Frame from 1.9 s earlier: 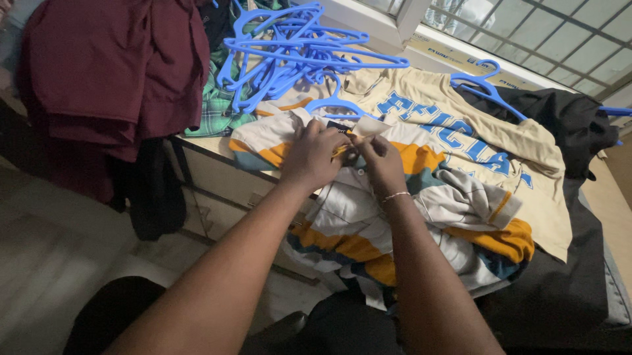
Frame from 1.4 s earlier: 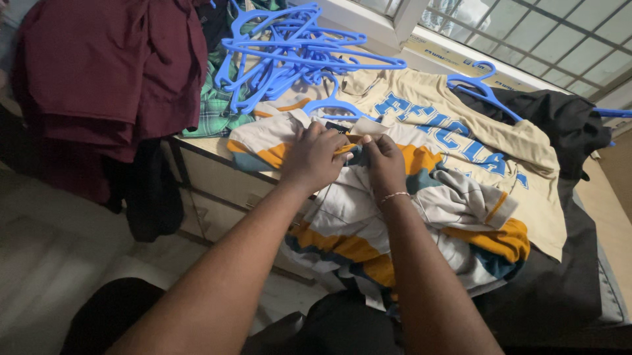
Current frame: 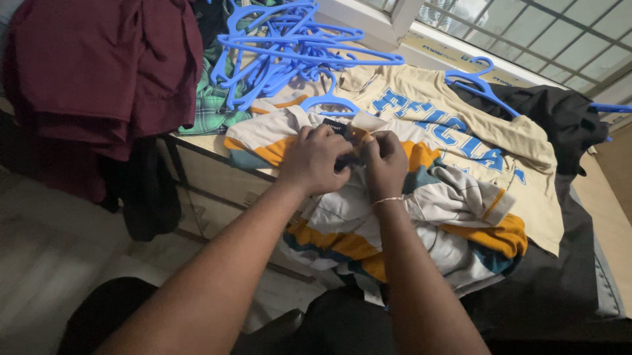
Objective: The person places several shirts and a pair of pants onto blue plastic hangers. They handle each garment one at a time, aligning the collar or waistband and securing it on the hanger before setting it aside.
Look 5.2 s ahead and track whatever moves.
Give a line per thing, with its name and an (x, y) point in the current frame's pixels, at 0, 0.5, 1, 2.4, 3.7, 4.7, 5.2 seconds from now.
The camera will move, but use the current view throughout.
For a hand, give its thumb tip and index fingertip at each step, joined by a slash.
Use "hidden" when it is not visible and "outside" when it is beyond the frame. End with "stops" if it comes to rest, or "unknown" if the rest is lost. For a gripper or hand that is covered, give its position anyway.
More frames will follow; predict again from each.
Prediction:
blue plastic hanger: (329, 105) (329, 105) (329, 105) (334, 133) (340, 125) (353, 121) (363, 127)
left hand: (346, 169)/(348, 153) (346, 168)/(341, 148) (345, 158)/(337, 142) (352, 163)/(329, 158) (350, 171)/(331, 162) (334, 155)/(337, 139) (343, 152)/(329, 140)
right hand: (370, 141)/(370, 141) (385, 149)/(396, 150) (357, 151)/(377, 145) (442, 144)/(430, 131) (420, 144)/(415, 145) (378, 156)/(408, 116) (416, 137)/(410, 132)

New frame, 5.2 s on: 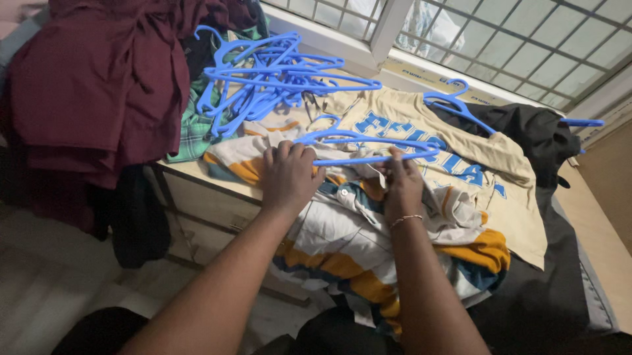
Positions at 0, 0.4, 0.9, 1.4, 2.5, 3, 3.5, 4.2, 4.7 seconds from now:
white, orange and teal striped polo shirt: (354, 229) (352, 226) (348, 227) (351, 226) (335, 225) (335, 227) (354, 232) (358, 235) (355, 248)
blue plastic hanger: (341, 146) (355, 140) (386, 152) (390, 142) (346, 88) (280, 83) stops
left hand: (324, 169)/(311, 159) (321, 167)/(308, 157) (312, 164)/(302, 141) (313, 167)/(303, 156) (319, 177)/(307, 157) (317, 176)/(305, 155) (313, 177)/(300, 160) (289, 184)/(272, 164) (275, 214)/(266, 195)
right hand: (394, 152)/(388, 148) (384, 153)/(376, 154) (416, 163)/(408, 159) (412, 160)/(401, 160) (375, 110)/(368, 111) (316, 116)/(313, 106) (345, 146)/(351, 142) (371, 174)/(390, 167) (325, 191)/(344, 184)

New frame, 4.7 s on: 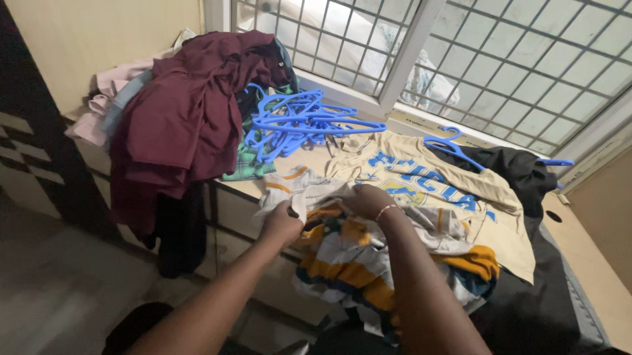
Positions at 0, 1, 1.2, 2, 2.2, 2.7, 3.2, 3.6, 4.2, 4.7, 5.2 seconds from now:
white, orange and teal striped polo shirt: (363, 251) (304, 229) (290, 228) (238, 186) (225, 172) (197, 158) (192, 117) (197, 131) stops
left hand: (298, 219)/(291, 206) (248, 165)/(245, 154) (243, 141)/(235, 130) (239, 155)/(228, 143) (214, 136)/(195, 126) (197, 95)/(188, 84) (196, 16)/outside (201, 106)/(189, 80) (196, 107)/(192, 89) (199, 111)/(191, 88) (196, 109)/(191, 83)
right hand: (339, 201)/(355, 199) (263, 165)/(266, 152) (245, 197)/(256, 169) (248, 99)/(242, 102) (231, 129)/(241, 130) (247, 112)/(255, 123) (229, 11)/outside (206, 115)/(198, 96) (201, 118)/(202, 108) (205, 117)/(199, 103) (207, 121)/(202, 108)

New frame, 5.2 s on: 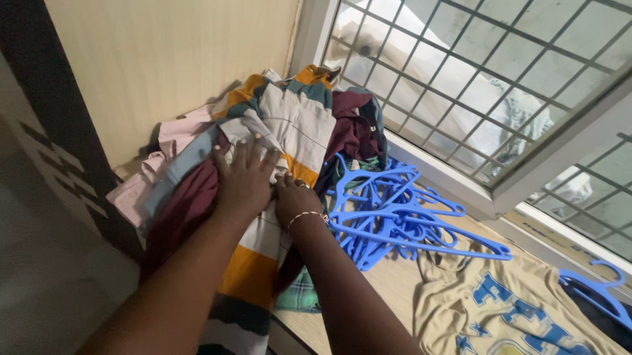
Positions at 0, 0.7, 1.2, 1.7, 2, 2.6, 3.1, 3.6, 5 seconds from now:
cream T-shirt with blue print: (499, 316) (499, 316) (499, 316) (499, 316) (499, 316) outside outside outside outside
blue plastic hanger: (595, 292) (595, 292) (595, 292) (595, 292) (595, 292) (562, 306) (531, 306) (488, 297) (475, 299)
left hand: (273, 182)/(274, 151) (290, 230)/(290, 208) (343, 271)/(348, 251) (411, 317)/(426, 305) (419, 296)/(423, 267) (414, 279)/(426, 249) (422, 274)/(422, 258) (426, 286)/(427, 275) (412, 312)/(394, 300)
right hand: (282, 195)/(279, 176) (313, 263)/(302, 239) (414, 323)/(408, 299) (427, 321)/(434, 294) (424, 317)/(446, 293) outside (436, 332)/(457, 306) (433, 348)/(420, 327) (453, 319)/(459, 305)

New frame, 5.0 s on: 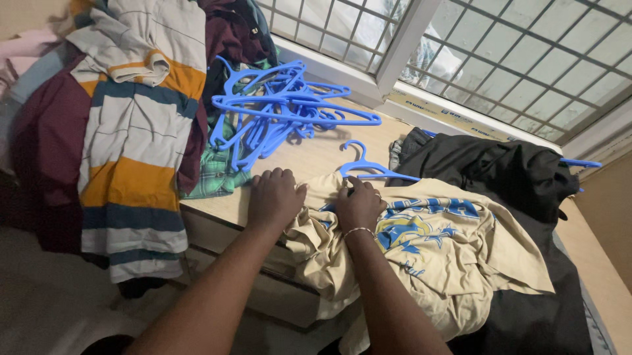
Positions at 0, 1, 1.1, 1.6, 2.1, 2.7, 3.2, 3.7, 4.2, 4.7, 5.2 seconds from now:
cream T-shirt with blue print: (410, 242) (412, 242) (413, 243) (407, 242) (395, 247) stops
blue plastic hanger: (363, 173) (371, 174) (385, 170) (401, 173) (386, 176) (386, 176) (386, 176) (386, 176) (389, 180) (393, 178) (370, 174)
left hand: (304, 186)/(289, 182) (300, 182)/(293, 185) (298, 178)/(291, 183) (302, 195)/(309, 179) (318, 206)/(318, 183) (322, 204)/(308, 193) (320, 199)/(304, 194) (315, 198)/(306, 193) (315, 192)/(302, 194) (313, 196)/(304, 192) (304, 176)/(308, 162)
right hand: (344, 188)/(349, 178) (349, 185)/(360, 179) (370, 176)/(372, 174) (394, 183)/(402, 172) (337, 202)/(336, 194) (335, 194)/(341, 200) (337, 202)/(332, 196) (333, 201)/(331, 195) (331, 206)/(338, 194) (342, 189)/(346, 181) (344, 189)/(344, 175)

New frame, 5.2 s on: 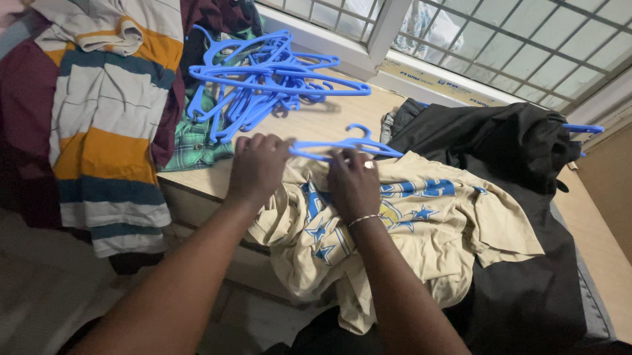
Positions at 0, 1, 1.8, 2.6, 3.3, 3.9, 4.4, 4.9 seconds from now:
cream T-shirt with blue print: (389, 227) (390, 233) (385, 227) (391, 228) (395, 227) (383, 251) (307, 262) (237, 266)
blue plastic hanger: (355, 150) (301, 144) (307, 105) (318, 74) stops
left hand: (289, 155)/(293, 140) (229, 145)/(238, 139) (223, 105)/(232, 105) (307, 152)/(306, 143) (311, 193)/(309, 177) (255, 219)/(262, 203) (174, 201)/(159, 185) (180, 174)/(181, 142)
right hand: (332, 168)/(331, 153) (354, 166)/(375, 147) (362, 166)/(365, 163) (359, 168)/(363, 166) (351, 174)/(352, 169) (325, 206)/(328, 192) (297, 193)/(323, 165) (208, 144)/(195, 146)

